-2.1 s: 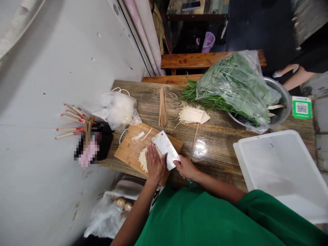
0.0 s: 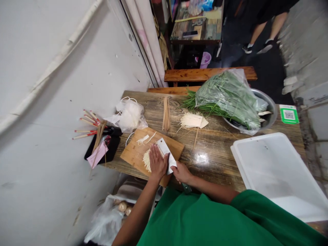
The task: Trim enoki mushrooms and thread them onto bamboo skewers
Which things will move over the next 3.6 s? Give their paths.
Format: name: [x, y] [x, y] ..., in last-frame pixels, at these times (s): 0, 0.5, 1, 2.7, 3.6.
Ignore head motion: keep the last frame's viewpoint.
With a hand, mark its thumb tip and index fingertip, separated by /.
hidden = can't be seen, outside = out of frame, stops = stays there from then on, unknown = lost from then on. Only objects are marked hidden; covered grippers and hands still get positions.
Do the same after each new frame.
steel cleaver: [168, 157] [167, 160] [160, 162] [62, 217] [211, 178]
flat slice of enoki mushrooms: [150, 159] [150, 159] [149, 156] [123, 152] [124, 154]
left hand: [167, 155]/[156, 145] [165, 156]/[155, 147] [159, 158]/[147, 148] [107, 162]/[108, 151] [92, 166]/[102, 149]
right hand: [172, 167]/[173, 169] [171, 170]/[171, 172] [167, 173]/[167, 174] [114, 188]/[116, 184] [213, 181]/[215, 187]

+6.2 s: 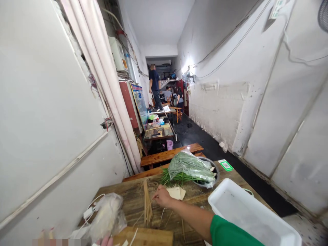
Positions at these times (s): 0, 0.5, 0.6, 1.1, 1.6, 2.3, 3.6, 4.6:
bamboo skewer: [162, 209] outside outside outside [169, 228] [176, 217] [180, 217] [176, 221]
right hand: [152, 197]/[153, 195] [180, 236]/[172, 235] outside/[168, 239] outside [164, 235]/[149, 233] [174, 220]/[157, 223] [177, 223]/[162, 223] [177, 226]/[162, 227]

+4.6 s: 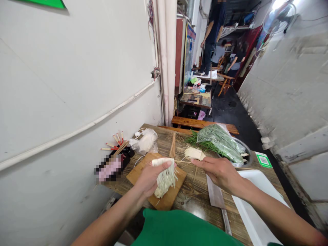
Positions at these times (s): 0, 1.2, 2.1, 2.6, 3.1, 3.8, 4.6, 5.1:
bamboo skewer: [205, 165] [208, 165] [207, 165] [206, 164] [205, 165] [204, 165] [201, 166] [198, 166]

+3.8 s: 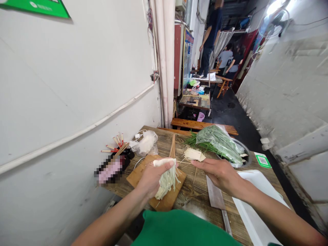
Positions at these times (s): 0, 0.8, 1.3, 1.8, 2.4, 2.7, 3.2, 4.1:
bamboo skewer: [202, 165] [199, 165] [196, 165] [193, 164] [190, 164] [189, 164] [187, 166] [186, 167]
left hand: [174, 163]/[175, 163] [175, 166]/[176, 164] [175, 166]/[176, 165] [175, 167]/[176, 164] [174, 164]/[175, 163] [175, 165]/[175, 163] [177, 169]/[177, 166] [178, 171]/[177, 168]

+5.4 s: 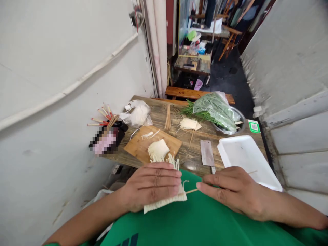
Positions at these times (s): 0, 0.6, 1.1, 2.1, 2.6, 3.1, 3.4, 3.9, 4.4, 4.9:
flat slice of enoki mushrooms: [166, 194] [164, 197] [164, 194] [171, 197] [172, 198] [175, 181] [176, 184] [180, 187] stops
bamboo skewer: [200, 189] [197, 193] [198, 191] [205, 193] [205, 193] [205, 186] [205, 183] [206, 189] [204, 186] [204, 187]
left hand: [173, 194]/[186, 194] [173, 198]/[188, 205] [173, 196]/[188, 198] [176, 205]/[186, 196] [178, 206]/[191, 198] [175, 192]/[183, 175] [174, 191]/[184, 182] [178, 199]/[190, 188] [177, 195]/[189, 184] [178, 195]/[188, 185]
right hand: [217, 196]/[198, 187] [213, 205]/[190, 192] [209, 204]/[188, 190] [217, 208]/[193, 192] [215, 209]/[192, 194] unknown

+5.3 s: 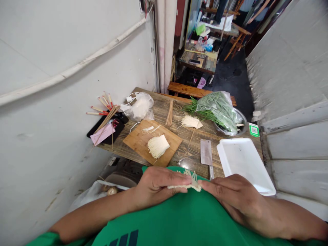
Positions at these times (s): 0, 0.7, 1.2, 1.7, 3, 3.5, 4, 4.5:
flat slice of enoki mushrooms: [187, 184] [186, 174] [187, 176] [188, 174] [183, 159] [184, 159] [182, 158] [189, 169]
bamboo skewer: [210, 185] [206, 176] [207, 178] [205, 175] [203, 155] [203, 155] [201, 154] [202, 169]
left hand: [186, 194]/[200, 185] [174, 174]/[185, 163] [176, 174]/[187, 167] [179, 173]/[190, 161] [182, 151]/[188, 150] [182, 152]/[188, 149] [184, 152]/[186, 146] [190, 172]/[193, 168]
right hand: [217, 199]/[196, 183] [214, 182]/[199, 175] [215, 185]/[200, 180] [211, 178]/[200, 175] [209, 158]/[193, 152] [209, 158]/[191, 151] [205, 156]/[189, 151] [205, 176]/[191, 169]

